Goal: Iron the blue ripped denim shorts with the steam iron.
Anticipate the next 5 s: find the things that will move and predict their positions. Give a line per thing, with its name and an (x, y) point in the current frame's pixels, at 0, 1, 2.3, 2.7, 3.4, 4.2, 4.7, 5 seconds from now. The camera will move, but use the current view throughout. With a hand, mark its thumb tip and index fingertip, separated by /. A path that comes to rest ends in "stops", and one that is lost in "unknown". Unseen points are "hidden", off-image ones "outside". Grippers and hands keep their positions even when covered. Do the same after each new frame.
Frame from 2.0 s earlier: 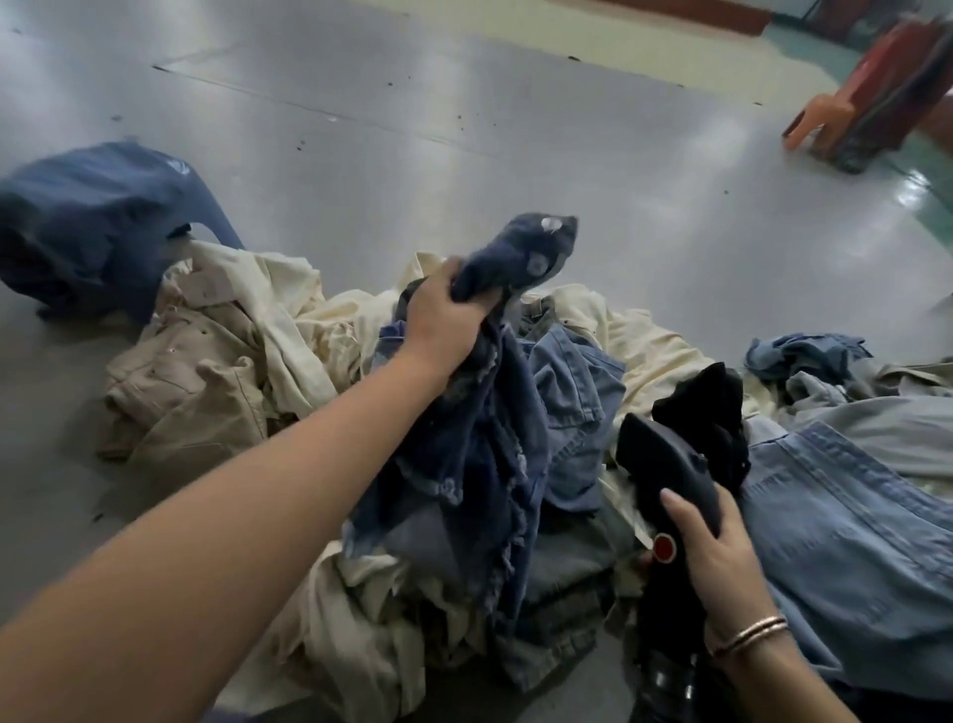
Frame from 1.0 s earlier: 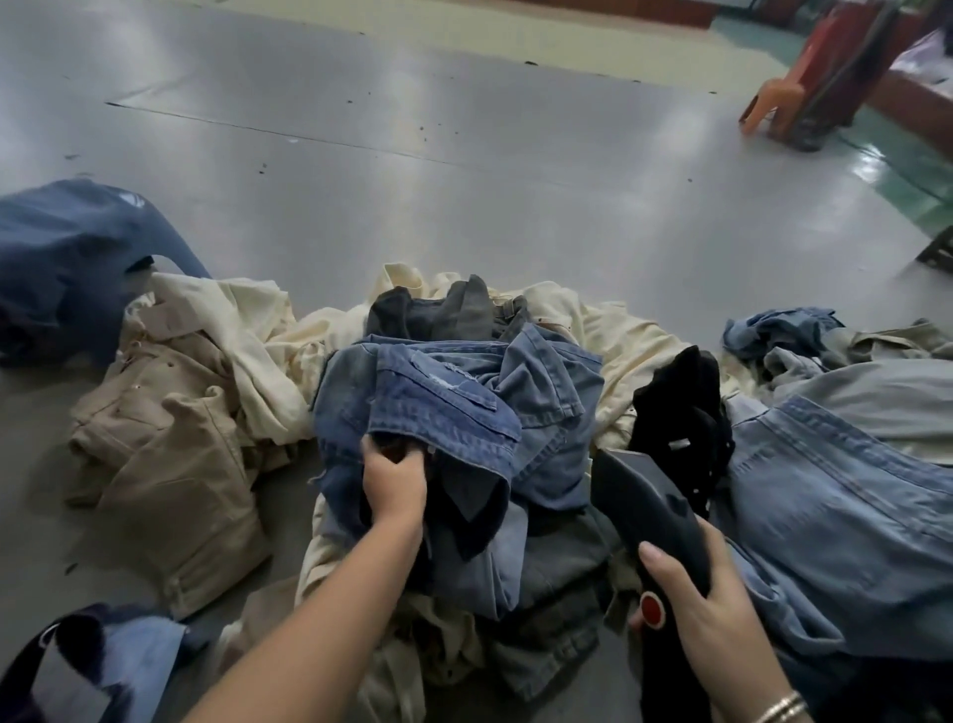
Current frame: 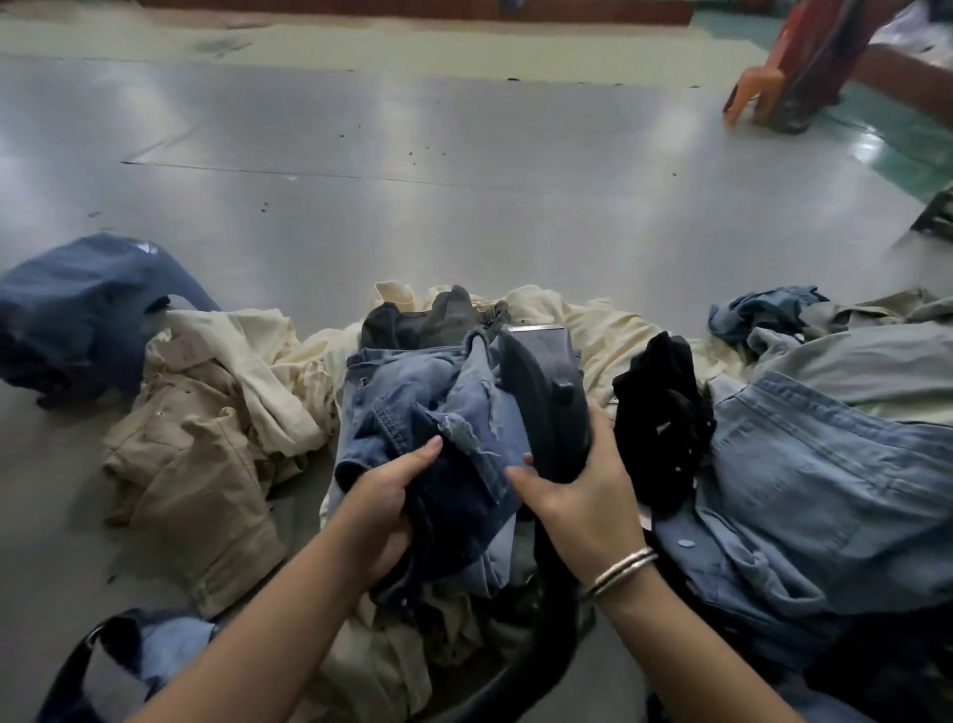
dark blue ripped denim shorts: (439, 477) (476, 524) (440, 497) (448, 516) (465, 510) (478, 546) (425, 527) (421, 523)
black handheld steam iron with hose: (551, 417) (569, 404) (567, 475) (567, 476) (557, 450) (550, 435) (533, 454) (539, 485)
left hand: (444, 439)/(470, 436) (491, 453)/(523, 473) (479, 450)/(464, 428) (473, 456)/(459, 437) (465, 442)/(504, 453) (489, 475)/(528, 474) (422, 425)/(450, 450) (432, 413)/(435, 447)
right hand: (504, 471)/(548, 396) (542, 462)/(549, 448) (544, 534)/(553, 483) (556, 543)/(559, 490) (519, 508)/(557, 431) (513, 487)/(519, 430) (509, 513)/(513, 447) (529, 532)/(519, 473)

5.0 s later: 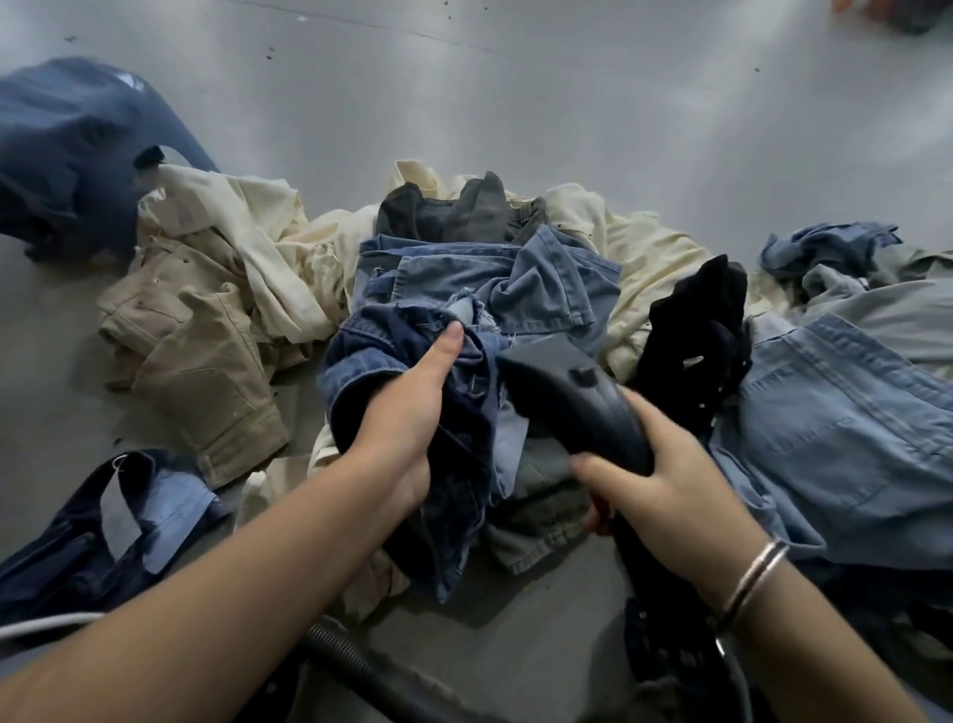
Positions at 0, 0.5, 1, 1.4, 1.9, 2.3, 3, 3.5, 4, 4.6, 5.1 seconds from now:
dark blue ripped denim shorts: (439, 432) (447, 429) (427, 433) (428, 433) (443, 433) (443, 431) (490, 416) (561, 428) (455, 402) (499, 478) (497, 467)
black handheld steam iron with hose: (588, 410) (600, 411) (546, 446) (550, 443) (575, 416) (584, 405) (607, 340) (742, 314) (711, 332) (600, 330) (607, 317)
left hand: (468, 310)/(460, 351) (486, 321)/(474, 350) (483, 338)/(485, 356) (474, 334)/(489, 353) (483, 339)/(487, 361) (475, 331)/(484, 357) (550, 427)/(572, 431) (479, 464)/(520, 457) (305, 276)/(423, 275) (515, 438)/(547, 427) (521, 398)/(537, 390)
right hand: (566, 460)/(567, 393) (582, 462)/(580, 399) (537, 508)/(525, 434) (538, 498)/(526, 436) (558, 460)/(556, 410) (567, 446)/(568, 411) (581, 384)/(593, 323) (706, 361)/(728, 343) (658, 381)/(652, 367) (554, 408)/(582, 330) (557, 396)/(586, 373)

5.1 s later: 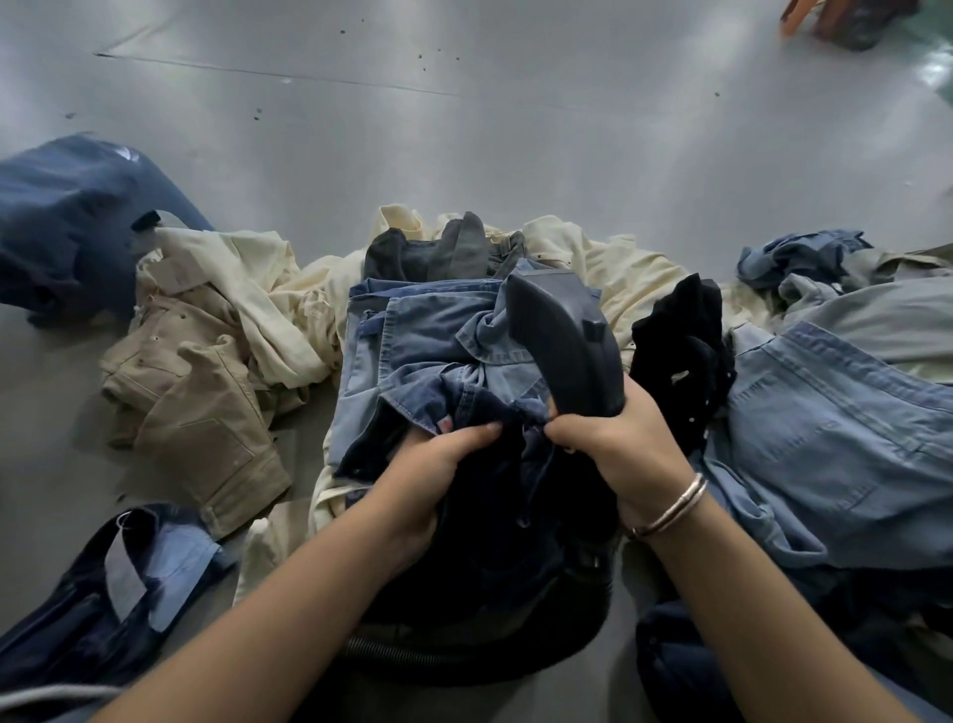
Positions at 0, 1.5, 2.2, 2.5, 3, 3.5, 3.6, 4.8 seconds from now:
dark blue ripped denim shorts: (484, 499) (472, 496) (462, 501) (471, 485) (493, 468) (499, 483) (492, 477) (497, 467)
black handheld steam iron with hose: (573, 350) (595, 388) (550, 427) (596, 361) (602, 342) (588, 367) (607, 358) (621, 376)
left hand: (503, 431)/(518, 421) (479, 388)/(475, 394) (477, 385)/(477, 386) (477, 380)/(499, 399) (531, 427)/(545, 420) (495, 412)/(536, 415) (473, 396)/(513, 397) (491, 396)/(494, 390)
right hand: (535, 427)/(559, 404) (580, 442)/(594, 435) (552, 480)/(562, 474) (541, 420)/(570, 370) (556, 411)/(573, 369) (546, 402)/(558, 377) (567, 389)/(585, 372) (602, 424)/(612, 417)

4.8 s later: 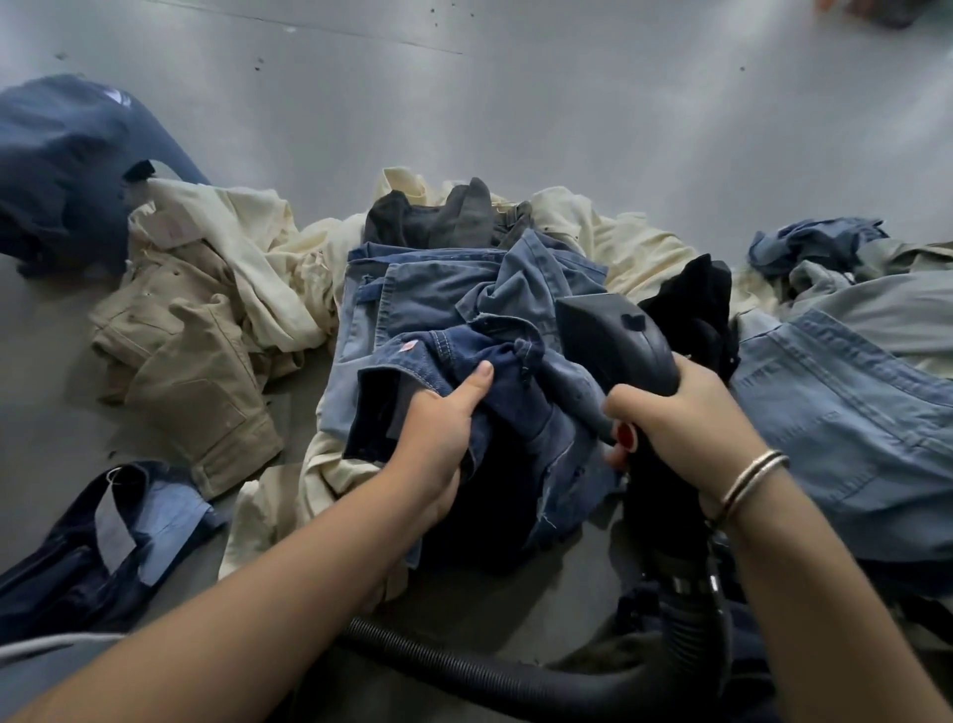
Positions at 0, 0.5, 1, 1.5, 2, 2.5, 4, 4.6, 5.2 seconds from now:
dark blue ripped denim shorts: (491, 440) (489, 445) (529, 451) (524, 437) (513, 427) (533, 435) (402, 328) (455, 445) (543, 395)
black handheld steam iron with hose: (625, 350) (638, 336) (659, 311) (625, 303) (682, 298) (678, 273) (522, 414) (573, 305) (704, 263)
left hand: (489, 366)/(492, 360) (499, 370)/(503, 363) (479, 358)/(533, 365) (471, 286)/(557, 287) (452, 357)/(476, 345) (469, 376)/(427, 340) (343, 231)/(394, 233) (487, 341)/(506, 346) (548, 465)/(522, 392)
right hand: (603, 399)/(614, 393) (595, 375)/(614, 357) (605, 367)/(630, 327) (535, 377)/(625, 284) (621, 385)/(628, 326) (670, 394)/(610, 337) (511, 500)/(518, 377) (540, 385)/(555, 309) (643, 330)/(650, 288)

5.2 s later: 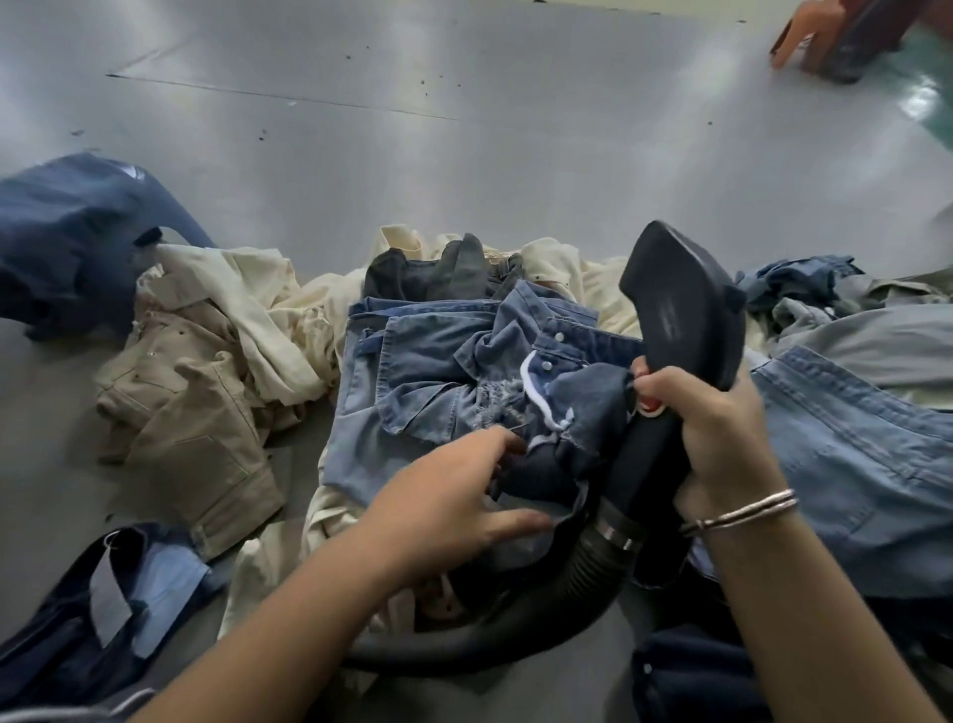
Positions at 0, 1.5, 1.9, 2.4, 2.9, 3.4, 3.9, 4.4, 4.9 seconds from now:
dark blue ripped denim shorts: (543, 447) (479, 462) (483, 475) (496, 501) (472, 469) (462, 467) (464, 446) (458, 460) (449, 468)
black handheld steam iron with hose: (685, 321) (585, 460) (647, 397) (645, 394) (578, 460) (604, 435) (616, 421) (606, 431) (557, 473)
left hand: (553, 517)/(523, 443) (437, 383)/(465, 438) (426, 394)/(461, 425) (475, 395)/(503, 410) (468, 409)/(489, 393) (482, 409)/(500, 397) (476, 434)/(484, 396) (465, 448)/(470, 419) (466, 454)/(474, 425)
right hand: (634, 384)/(638, 342) (597, 555)/(567, 483) (626, 498)/(624, 428) (617, 479)/(618, 424) (597, 555)/(562, 479) (609, 530)/(579, 453) (621, 514)/(593, 433) (594, 517)/(581, 442) (561, 546)/(537, 473)

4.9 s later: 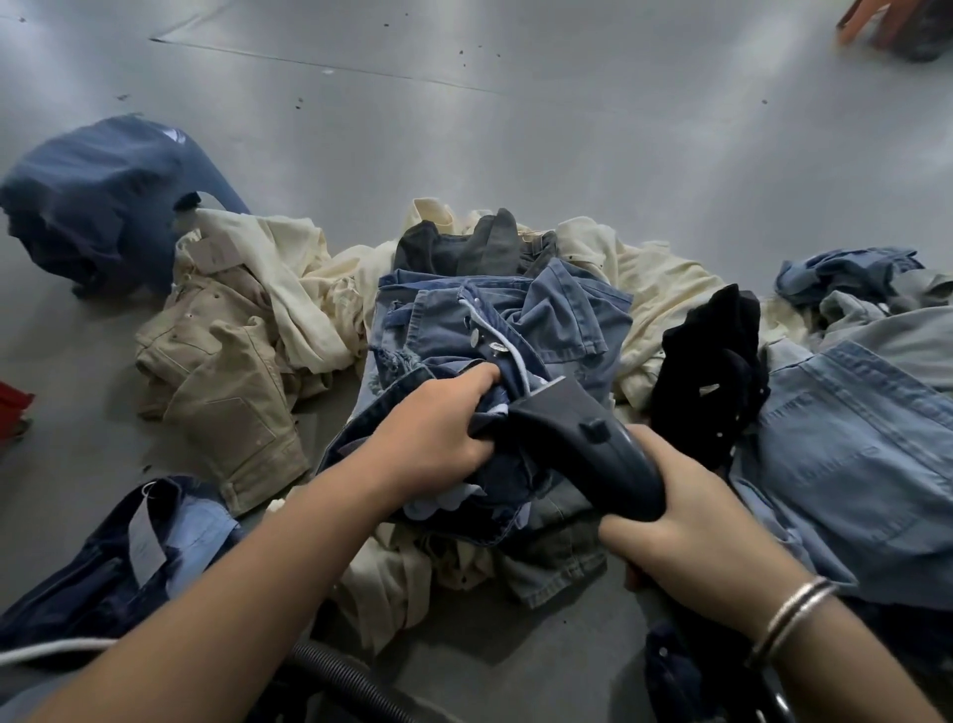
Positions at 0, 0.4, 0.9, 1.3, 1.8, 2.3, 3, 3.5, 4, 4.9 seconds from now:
dark blue ripped denim shorts: (476, 440) (480, 441) (486, 442) (475, 449) (484, 447) (478, 449) (474, 444) (484, 436) (477, 404) (521, 437)
black handheld steam iron with hose: (591, 450) (590, 450) (625, 409) (615, 430) (622, 412) (613, 423) (648, 370) (597, 387) (564, 404) (677, 312)
left hand: (494, 427)/(504, 398) (494, 426)/(500, 397) (507, 436)/(511, 407) (491, 424)/(518, 412) (495, 428)/(517, 414) (487, 425)/(515, 411) (485, 395)/(497, 370) (526, 427)/(522, 335) (522, 413)/(521, 324) (503, 361)/(477, 356)
right hand: (591, 525)/(571, 449) (590, 526)/(570, 456) (607, 479)/(607, 431) (603, 511)/(590, 438) (608, 487)/(598, 427) (618, 506)/(598, 452) (616, 433)/(626, 371) (568, 464)/(590, 355) (536, 480)/(562, 376) (613, 367)/(667, 299)

